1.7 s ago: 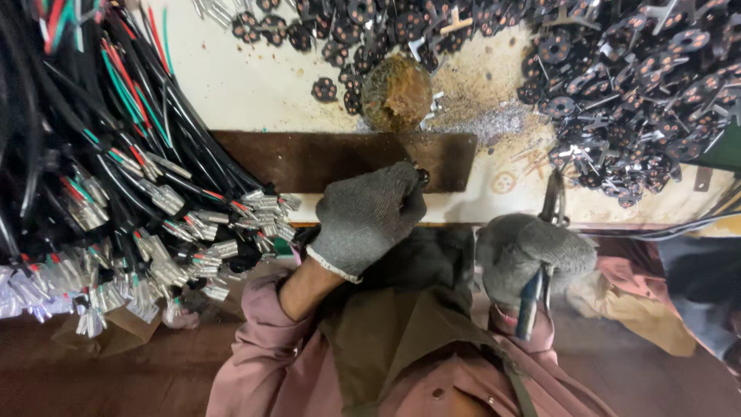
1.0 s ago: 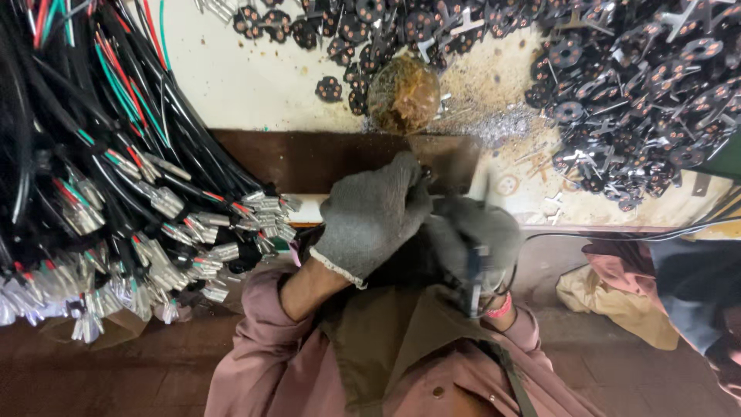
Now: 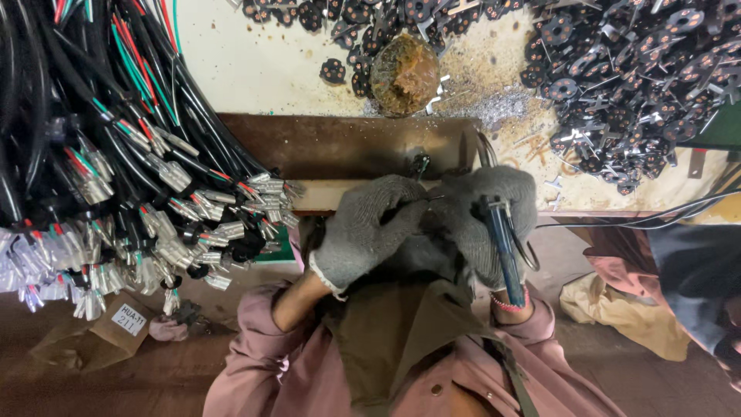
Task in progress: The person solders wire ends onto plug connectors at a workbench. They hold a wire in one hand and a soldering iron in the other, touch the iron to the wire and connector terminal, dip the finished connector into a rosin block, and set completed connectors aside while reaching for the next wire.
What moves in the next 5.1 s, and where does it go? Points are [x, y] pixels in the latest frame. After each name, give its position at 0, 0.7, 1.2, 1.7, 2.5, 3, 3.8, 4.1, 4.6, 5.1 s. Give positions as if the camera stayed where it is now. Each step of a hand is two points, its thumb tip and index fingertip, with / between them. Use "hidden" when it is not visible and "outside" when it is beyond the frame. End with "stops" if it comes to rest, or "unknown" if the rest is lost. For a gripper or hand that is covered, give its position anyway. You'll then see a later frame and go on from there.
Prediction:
blue-handled soldering iron: [494, 214] [490, 216] [535, 230] [514, 207] [473, 213] [478, 205] [462, 240] [461, 243] [469, 234] [473, 241]
black cable with colored wires: [417, 199] [417, 204] [357, 149] [352, 121] [421, 180] [422, 175] stops
round black plug connector: [420, 161] [414, 170] [342, 114] [338, 87] [423, 165] [425, 166] stops
left hand: [419, 210]/[417, 199] [414, 212]/[416, 204] [374, 157]/[366, 148] [372, 134]/[364, 127] [414, 191]/[416, 169] [417, 183]/[416, 165] [423, 191]/[417, 163] [424, 188]/[419, 169] stops
right hand: [461, 205]/[463, 183] [449, 208]/[472, 190] [464, 179]/[489, 183] [469, 173]/[498, 171] [437, 182]/[436, 160] [429, 189]/[443, 158] [447, 232]/[450, 217] [451, 236]/[451, 221] [442, 226]/[456, 208] [449, 236]/[459, 214]

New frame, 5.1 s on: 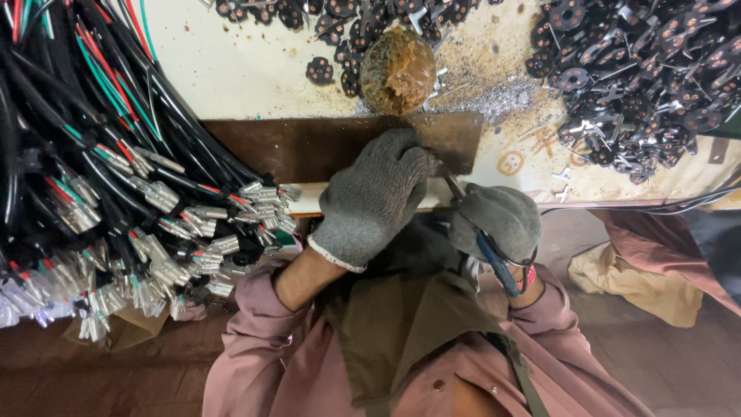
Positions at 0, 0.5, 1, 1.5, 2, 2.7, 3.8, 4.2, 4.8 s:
blue-handled soldering iron: [478, 229] [468, 232] [476, 224] [481, 225] [482, 228] [553, 196] [478, 169] [441, 194] [494, 213]
black cable with colored wires: [426, 164] [425, 169] [426, 163] [425, 164] [428, 166] [387, 163] [386, 160] [390, 166] [408, 179]
round black plug connector: [430, 154] [430, 158] [429, 153] [428, 155] [433, 159] [397, 152] [398, 149] [397, 155] [420, 158]
left hand: [421, 178]/[421, 160] [424, 187]/[421, 163] [420, 176]/[419, 157] [419, 176]/[418, 164] [422, 176]/[417, 163] [392, 163]/[388, 158] [394, 162]/[390, 154] [393, 168]/[390, 160] [410, 181]/[404, 165]
right hand: [453, 224]/[463, 202] [448, 227]/[453, 214] [444, 212]/[459, 195] [450, 212]/[462, 192] [454, 215]/[465, 191] [513, 149]/[515, 138] [452, 146]/[463, 119] [438, 167]/[428, 142] [488, 201]/[486, 179]

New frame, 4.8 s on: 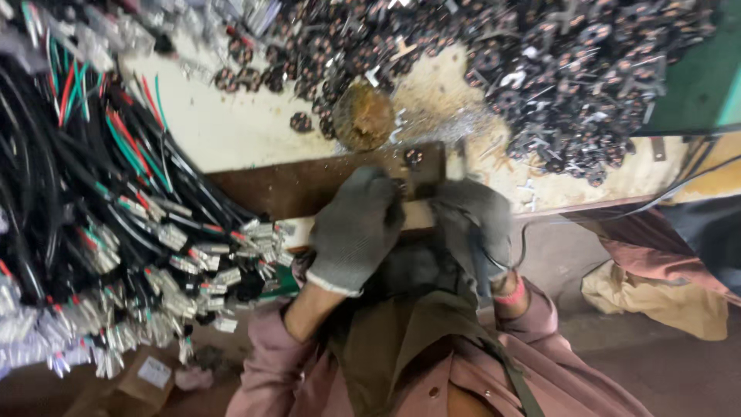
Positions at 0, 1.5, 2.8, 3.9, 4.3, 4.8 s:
blue-handled soldering iron: [475, 232] [484, 194] [549, 206] [471, 231] [474, 224] [473, 202]
black cable with colored wires: hidden hidden [421, 224] [403, 218] [406, 228] [356, 174]
left hand: [392, 210]/[385, 196] [196, 187]/[198, 186] [366, 277]/[373, 229] [388, 244]/[392, 216] [392, 242]/[392, 227] [366, 180]/[356, 176]
right hand: [467, 221]/[462, 202] [456, 173]/[481, 159] [491, 189]/[495, 172] [409, 224]/[427, 210] [414, 234]/[421, 217] [429, 179]/[446, 167]

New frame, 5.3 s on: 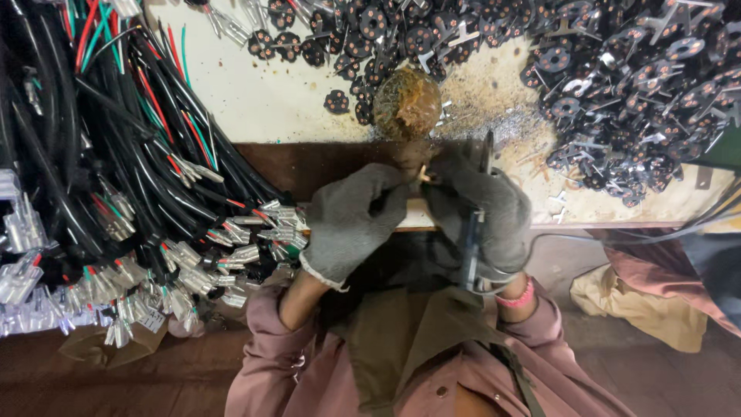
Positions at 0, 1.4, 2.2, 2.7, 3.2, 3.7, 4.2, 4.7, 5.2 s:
blue-handled soldering iron: [478, 214] [470, 242] [461, 247] [469, 240] [465, 248] [526, 230] [486, 219] [504, 236] [499, 226]
black cable with colored wires: [411, 185] [416, 184] [416, 188] [416, 187] [417, 189] [420, 197] [423, 193] [420, 206] [423, 215]
round black plug connector: [430, 174] [422, 175] [421, 171] [424, 174] [422, 170] [431, 186] [436, 173] [452, 172] [459, 195]
left hand: [401, 192]/[397, 184] [420, 190]/[415, 181] [425, 203]/[415, 184] [420, 194]/[413, 186] [421, 196]/[411, 191] [423, 198]/[421, 186] [431, 201]/[421, 190] [435, 224]/[425, 188] [412, 231]/[411, 212]
right hand: [437, 191]/[446, 167] [444, 232]/[453, 218] [446, 246]/[450, 226] [439, 235]/[454, 215] [457, 239]/[462, 221] [500, 207]/[509, 203] [458, 200]/[468, 180] [452, 226]/[464, 210] [448, 216]/[463, 192]

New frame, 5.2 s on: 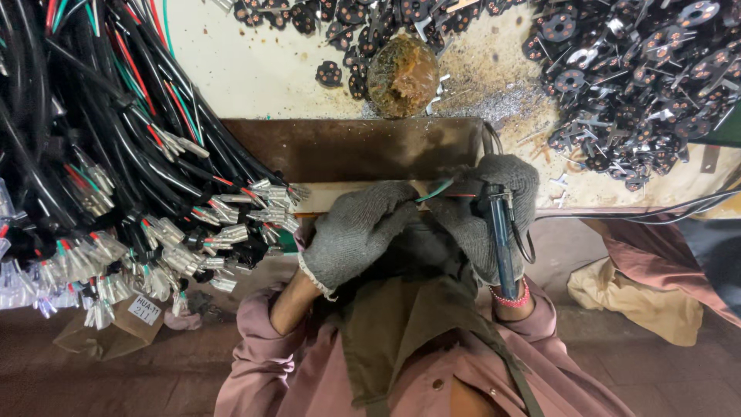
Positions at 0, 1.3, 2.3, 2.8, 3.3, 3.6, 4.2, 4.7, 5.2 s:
blue-handled soldering iron: [498, 211] [522, 207] [509, 206] [505, 204] [526, 201] [520, 204] [475, 210] [477, 206] [479, 201]
black cable with colored wires: [420, 199] [416, 189] [422, 190] [428, 190] [347, 120] [366, 98] [418, 182] [424, 176] [423, 169]
round black plug connector: [456, 175] [434, 146] [425, 145] [439, 148] [295, 63] [328, 46] [421, 164] [426, 164] [424, 157]
left hand: [408, 215]/[407, 196] [404, 202]/[409, 176] [413, 200]/[413, 183] [421, 201]/[419, 189] [357, 136]/[352, 128] [367, 110]/[361, 113] [408, 194]/[406, 181] [417, 196]/[418, 177] [419, 185]/[413, 164]
right hand: [445, 200]/[461, 176] [475, 174]/[487, 178] [446, 206]/[493, 180] [448, 198]/[480, 174] [470, 177]/[517, 165] [473, 173]/[503, 172] [437, 178]/[442, 165] [427, 200]/[440, 167] [437, 198]/[451, 165]

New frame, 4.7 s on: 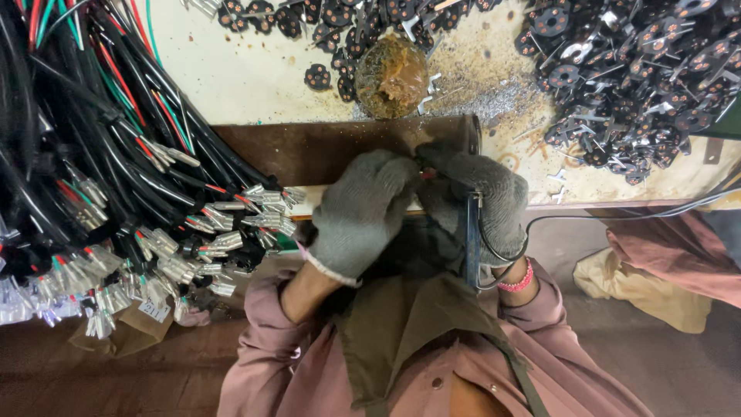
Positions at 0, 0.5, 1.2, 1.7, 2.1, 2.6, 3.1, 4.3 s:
blue-handled soldering iron: [475, 203] [476, 198] [475, 234] [474, 231] [475, 231] [477, 232] [476, 235] [521, 218]
right hand: [424, 197]/[436, 164] [433, 196]/[448, 162] [448, 225]/[455, 211] [450, 221]/[457, 207] [450, 219]/[456, 204] [449, 226]/[452, 209] [447, 226]/[454, 209] [491, 202]/[509, 189]

